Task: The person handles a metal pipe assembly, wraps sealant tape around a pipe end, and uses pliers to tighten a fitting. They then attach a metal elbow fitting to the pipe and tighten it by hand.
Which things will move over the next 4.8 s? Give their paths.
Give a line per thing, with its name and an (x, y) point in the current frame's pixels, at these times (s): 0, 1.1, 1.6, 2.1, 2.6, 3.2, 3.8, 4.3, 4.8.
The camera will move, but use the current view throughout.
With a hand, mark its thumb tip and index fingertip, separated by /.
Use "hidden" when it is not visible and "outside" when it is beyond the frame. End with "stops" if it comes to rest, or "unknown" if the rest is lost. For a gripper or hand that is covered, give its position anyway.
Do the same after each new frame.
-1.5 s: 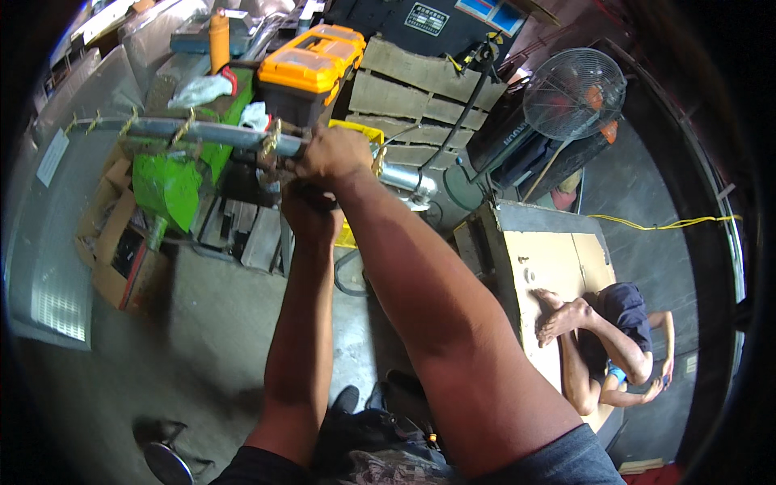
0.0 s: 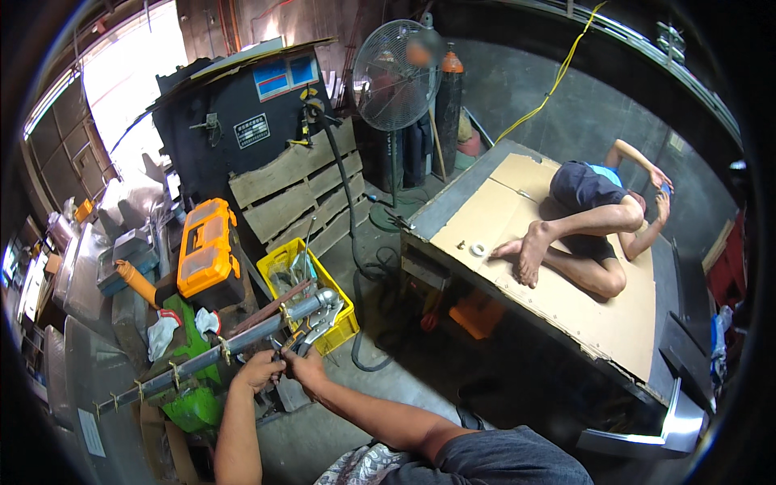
yellow-and-black handled pliers: (308, 327) (422, 298) (442, 210) (441, 217) stops
red-handled pliers: (318, 331) (444, 308) (442, 213) (440, 220) stops
roll of white sealant tape: (478, 250) (478, 250) (478, 250) (478, 250) (478, 250) (479, 250) (424, 234) (408, 252) (390, 285)
left hand: (286, 365)/(287, 363) (410, 336)/(401, 342) (364, 364)/(355, 366) (387, 368)/(377, 377) (376, 358)/(366, 365) (371, 391)/(366, 396) (431, 252)/(411, 245) (413, 271)/(401, 267) (383, 304)/(378, 304)
right hand: (283, 348)/(292, 346) (431, 314)/(409, 302) (439, 224)/(454, 216) (450, 237)/(450, 228) (456, 251)/(454, 249) (483, 267)/(476, 245) (444, 250)/(421, 231) (424, 271)/(391, 251) (408, 296)/(370, 288)

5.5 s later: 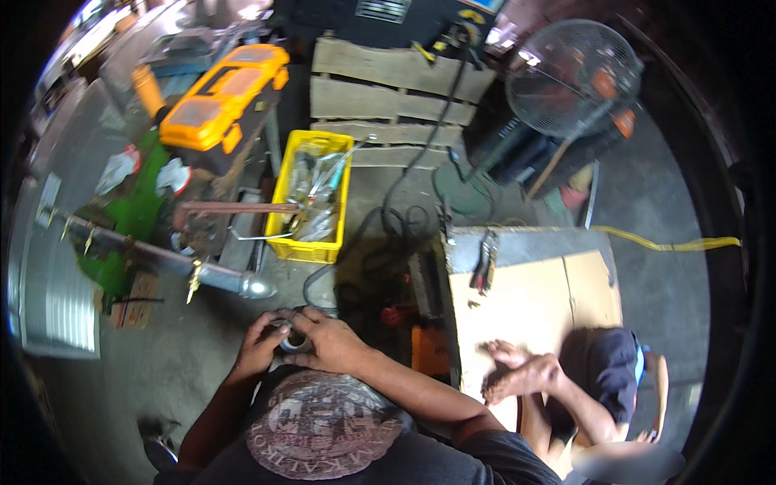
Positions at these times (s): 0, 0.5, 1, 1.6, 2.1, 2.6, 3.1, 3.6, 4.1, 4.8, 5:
roll of white sealant tape: (292, 337) (242, 335) (212, 362) (197, 372) (198, 369) (198, 367) (205, 367) (229, 359) (273, 346) (296, 332) (298, 333)
small brass fitting: (473, 304) (486, 308) (280, 291) (273, 289) (274, 291) (275, 292) (299, 293) (442, 281) hidden hidden hidden
left hand: (285, 330)/(286, 315) (237, 329)/(236, 322) (209, 354)/(208, 348) (193, 366)/(191, 362) (196, 362)/(193, 358) (196, 359)/(193, 355) (203, 358)/(200, 353) (229, 354)/(226, 346) (273, 342)/(268, 337) (294, 331)/(285, 320) (296, 333)/(287, 322)
right hand: (294, 360)/(285, 310) (474, 302)/(480, 306) (288, 295)/(278, 281) (281, 281)/(263, 282) (270, 269)/(268, 295) (273, 269)/(263, 286) (310, 291)/(295, 276) (438, 282)/(439, 273) (468, 260)/(469, 258) (466, 261)/(471, 252) (468, 261)/(474, 251)

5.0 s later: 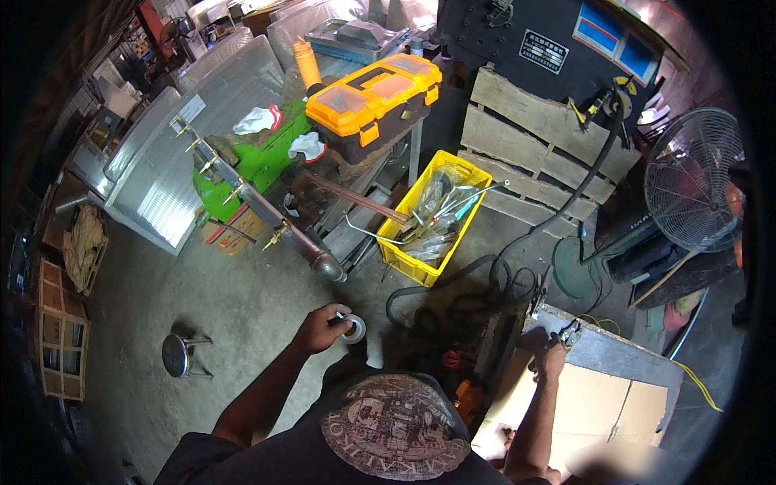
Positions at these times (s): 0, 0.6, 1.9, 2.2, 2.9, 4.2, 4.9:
roll of white sealant tape: (350, 327) (370, 330) (363, 307) (367, 296) (371, 292) (378, 276) (376, 274)
left hand: (348, 325)/(346, 313) (353, 322)/(357, 310) (337, 292)/(341, 288) (335, 285)/(339, 281) (341, 282)/(345, 278) (351, 277)/(365, 274) (347, 285)/(355, 285)
right hand: (540, 341)/(551, 333) (371, 325)/(366, 314) (345, 312)/(355, 295) (347, 302)/(357, 284) (350, 299)/(359, 287) (359, 292)/(364, 275) (360, 294)/(364, 274)

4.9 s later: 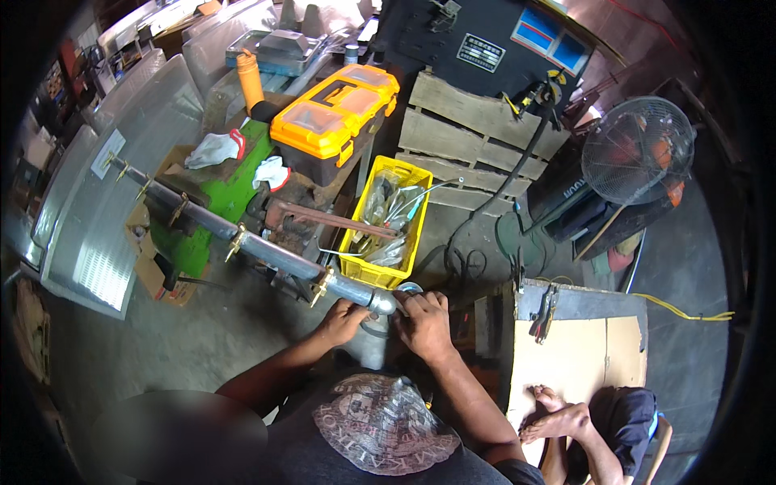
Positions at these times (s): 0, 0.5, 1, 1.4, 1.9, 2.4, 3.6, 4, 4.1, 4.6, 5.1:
roll of white sealant tape: (409, 291) (405, 279) (391, 273) (360, 306) (373, 334) (396, 341) (411, 298) (397, 291) (389, 288) (368, 278) (346, 268)
left hand: (371, 308)/(376, 306) (385, 290)/(384, 271) (393, 275)/(399, 267) (361, 292)/(362, 282) (371, 329)/(366, 325) (396, 336)/(392, 334) (349, 319)/(346, 304) (362, 319)/(353, 307) (362, 319)/(351, 311) (358, 328)/(345, 291) (333, 275)/(315, 249)
right hand: (397, 315)/(398, 294) (407, 308)/(404, 290) (406, 305)/(401, 292) (404, 303)/(402, 289) (390, 323)/(387, 320) (390, 361)/(403, 343) (414, 313)/(413, 305) (407, 293)/(411, 286) (415, 302)/(416, 296) (396, 283)/(397, 277) (370, 277)/(364, 273)

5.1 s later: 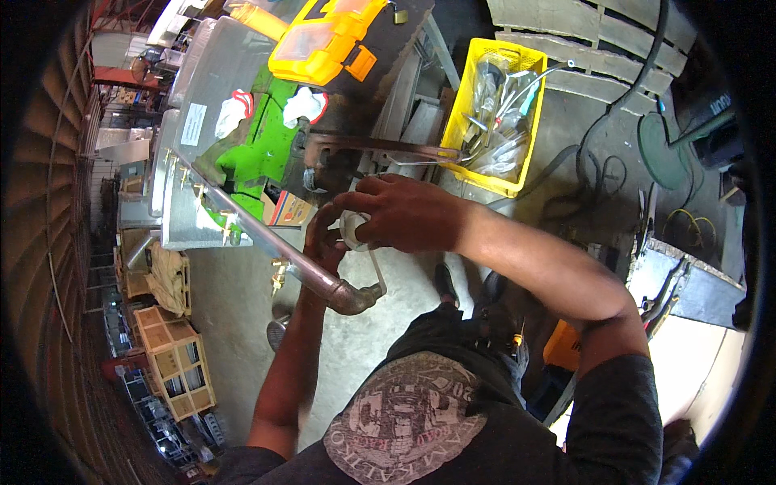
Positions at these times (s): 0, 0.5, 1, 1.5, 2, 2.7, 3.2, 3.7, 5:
roll of white sealant tape: (355, 229) (360, 240) (359, 265) (353, 291) (357, 295) (387, 292) (413, 293) (427, 278) (396, 245)
left hand: (344, 237)/(330, 203) (344, 228)/(360, 229) (363, 279)/(357, 255) (348, 284)/(341, 239) (349, 283)/(351, 271) (371, 285)/(380, 263) (412, 288)/(398, 246) (428, 283)/(416, 244) (391, 238)/(402, 216)
right hand: (375, 245)/(369, 240) (381, 242)/(352, 238) (346, 256)/(351, 241) (339, 283)/(341, 253) (381, 282)/(380, 275) (390, 294)/(394, 295) (409, 324)/(422, 302) (415, 308)/(428, 292) (407, 272)/(397, 252)

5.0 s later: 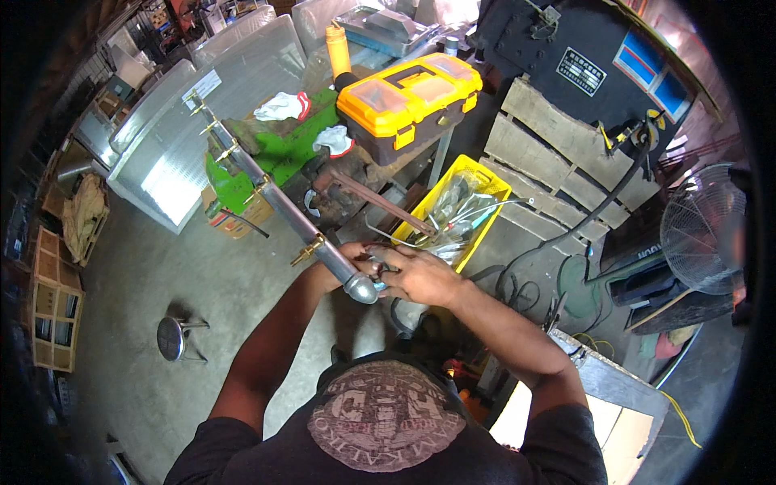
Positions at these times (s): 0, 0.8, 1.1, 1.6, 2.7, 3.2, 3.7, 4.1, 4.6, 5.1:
roll of white sealant tape: (382, 274) (341, 304) (354, 302) (366, 311) (398, 317) (412, 305) (390, 274) (368, 280) (356, 295) (344, 309)
left hand: (379, 268)/(391, 256) (334, 291)/(337, 282) (344, 299)/(340, 290) (367, 306)/(373, 292) (395, 316)/(393, 286) (388, 305)/(395, 295) (375, 274)/(384, 266) (369, 281)/(382, 266) (344, 290)/(346, 287) (339, 299)/(346, 293)
right hand: (385, 296)/(382, 279) (353, 321)/(349, 311) (365, 297)/(358, 303) (375, 304)/(366, 317) (382, 327)/(395, 317) (403, 318)/(411, 307) (396, 300)/(396, 287) (381, 294)/(377, 282) (381, 289)/(374, 266) (369, 310)/(361, 293)

